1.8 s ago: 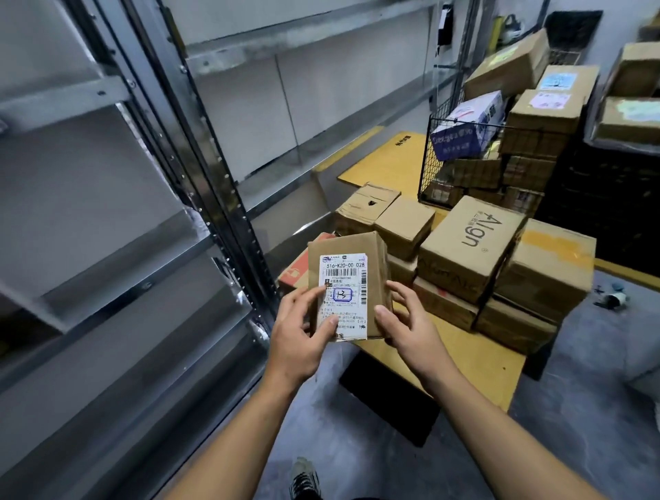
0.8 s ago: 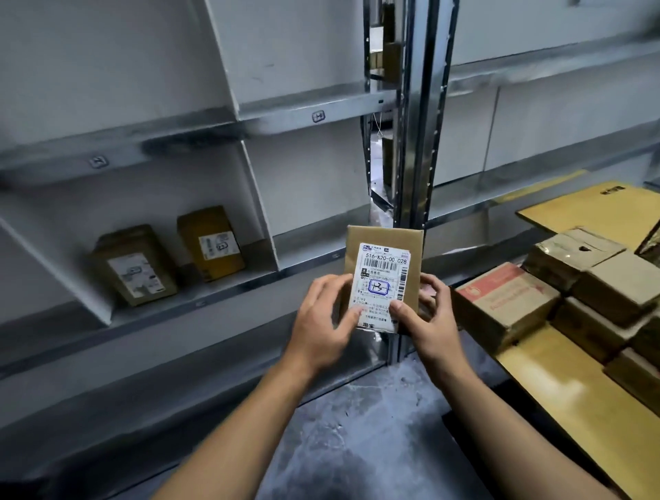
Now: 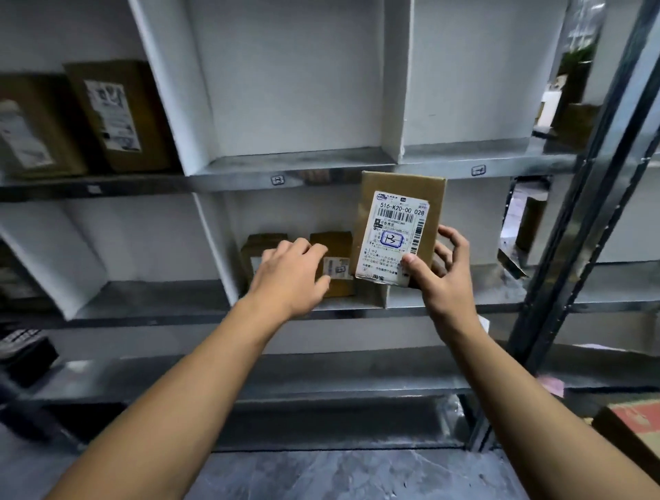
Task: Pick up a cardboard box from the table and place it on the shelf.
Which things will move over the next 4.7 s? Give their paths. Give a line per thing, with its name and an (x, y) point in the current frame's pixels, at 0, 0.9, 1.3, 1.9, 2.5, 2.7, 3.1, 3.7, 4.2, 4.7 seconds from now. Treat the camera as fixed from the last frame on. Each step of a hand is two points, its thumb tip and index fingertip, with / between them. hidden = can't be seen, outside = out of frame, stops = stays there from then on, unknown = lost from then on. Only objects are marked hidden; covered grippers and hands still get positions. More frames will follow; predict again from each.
small brown box with white label: (398, 229) (233, 111) (228, 123) (229, 128) (222, 126) (222, 126) hidden hidden hidden hidden
cardboard box with red stripe: (631, 433) (631, 433) (631, 433) (631, 433) (631, 433) (631, 433) (631, 433) (631, 433) (631, 433) outside
left hand: (329, 270)/(325, 241) (201, 172)/(197, 148) (197, 160)/(195, 139) (194, 162)/(194, 139) (234, 173)/(235, 151) (297, 192)/(299, 168) (466, 266)/(475, 242) outside (647, 417)/(650, 408) (640, 423)/(648, 413)
right hand: (404, 255)/(435, 228) (244, 131)/(268, 104) (242, 139)/(261, 106) (244, 143)/(262, 113) (282, 169)/(291, 151) (351, 192)/(364, 172) (535, 298)/(560, 288) outside outside outside

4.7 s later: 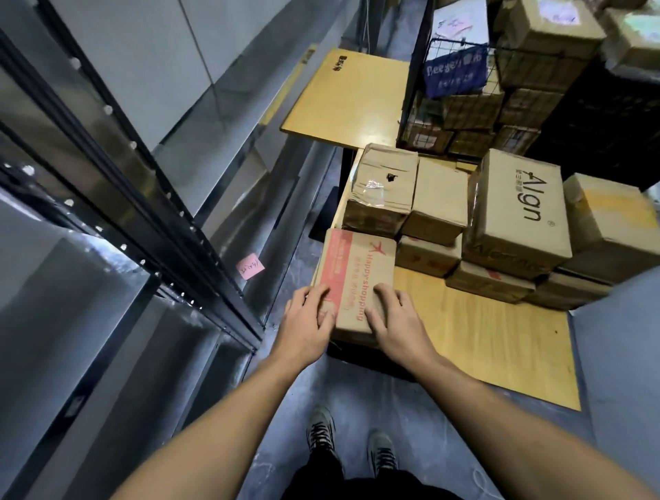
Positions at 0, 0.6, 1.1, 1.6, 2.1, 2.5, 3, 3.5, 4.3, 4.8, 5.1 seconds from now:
cardboard box with red stripe: (356, 283) (366, 278) (391, 287) (403, 291) (412, 277) (409, 283) (385, 303) (292, 378) hidden hidden hidden
left hand: (331, 309)/(326, 288) (322, 324)/(319, 297) (388, 355)/(356, 316) (414, 356)/(398, 324) (395, 330)/(386, 298) (447, 355)/(380, 297) (424, 374)/(347, 320) (323, 451)/(243, 434) unknown
right hand: (365, 307)/(373, 286) (392, 312)/(404, 286) (446, 333)/(446, 298) (464, 349)/(440, 293) (457, 326)/(460, 290) (468, 323)/(467, 290) (470, 332)/(451, 302) (378, 442)/(364, 348) unknown

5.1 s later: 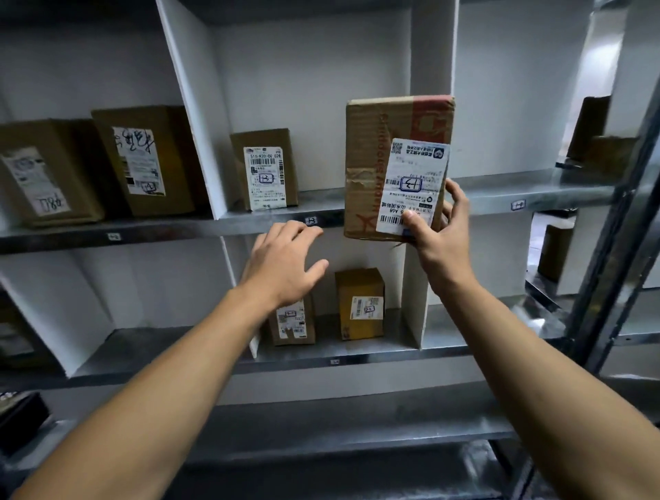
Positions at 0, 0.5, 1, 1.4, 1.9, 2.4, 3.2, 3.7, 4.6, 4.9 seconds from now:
cardboard box with red stripe: (398, 168) (362, 140) (355, 150) stops
left hand: (326, 257)/(319, 223) (316, 207)/(309, 182) (323, 202)/(316, 180) (317, 212)/(308, 190) (330, 259)/(325, 233) (501, 396)/(497, 358) unknown
right hand: (406, 211)/(440, 183) (374, 168)/(399, 139) (372, 177)/(394, 140) (378, 175)/(401, 148) (383, 265)/(392, 241) (567, 450)/(581, 424) unknown

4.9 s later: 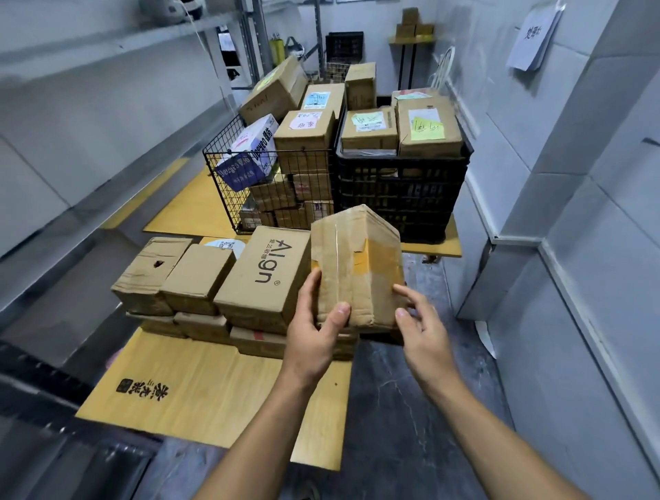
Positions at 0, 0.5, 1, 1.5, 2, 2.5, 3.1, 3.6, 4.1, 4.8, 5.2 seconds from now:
cardboard box with orange tape: (357, 270) (369, 268) (336, 277) (198, 322) outside hidden hidden hidden hidden hidden hidden
left hand: (349, 307)/(322, 268) (344, 315)/(335, 285) (336, 327)/(307, 293) (200, 391)/(153, 356) outside unknown
right hand: (395, 307)/(389, 286) (410, 305)/(412, 281) (386, 299)/(378, 277) (225, 363)/(235, 311) outside unknown

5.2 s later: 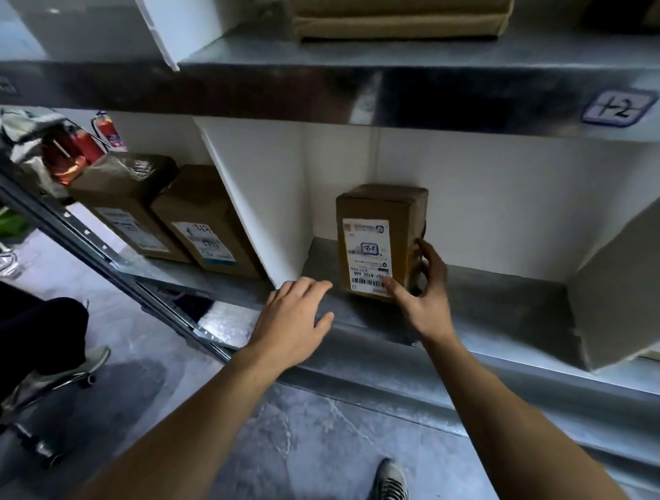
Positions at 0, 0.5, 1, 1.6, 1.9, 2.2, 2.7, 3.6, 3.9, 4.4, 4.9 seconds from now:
cardboard box with orange tape: (379, 242) (374, 241) (366, 245) stops
left hand: (332, 308)/(330, 277) (316, 323)/(315, 293) (317, 341)/(317, 307) (505, 407)/(505, 355) outside outside unknown
right hand: (384, 280)/(420, 241) (381, 278)/(408, 245) (388, 291)/(415, 267) (586, 446)/(606, 416) outside unknown

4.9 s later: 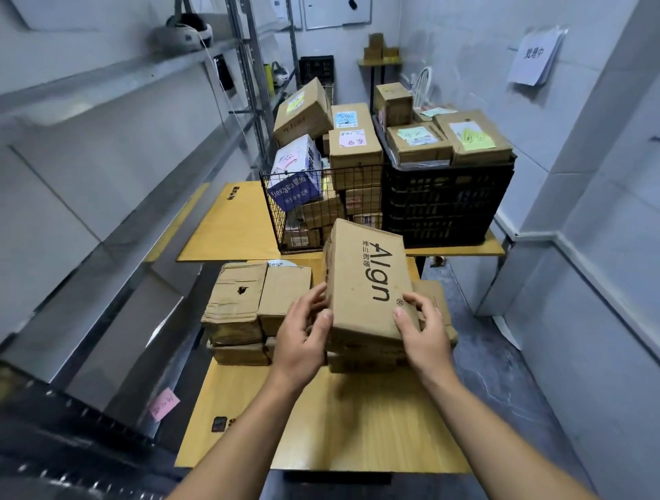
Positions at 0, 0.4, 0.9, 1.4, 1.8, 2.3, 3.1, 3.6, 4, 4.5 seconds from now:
cardboard box printed Algn: (368, 287) (349, 301) (336, 304) (303, 307) (242, 346) outside hidden hidden hidden hidden
left hand: (327, 309)/(324, 282) (317, 347)/(305, 307) (291, 364)/(287, 328) (265, 389)/(241, 327) (210, 445)/(166, 384) outside unknown
right hand: (396, 307)/(400, 292) (397, 344)/(389, 321) (341, 357)/(367, 322) (352, 365)/(357, 330) (282, 421)/(292, 371) outside unknown

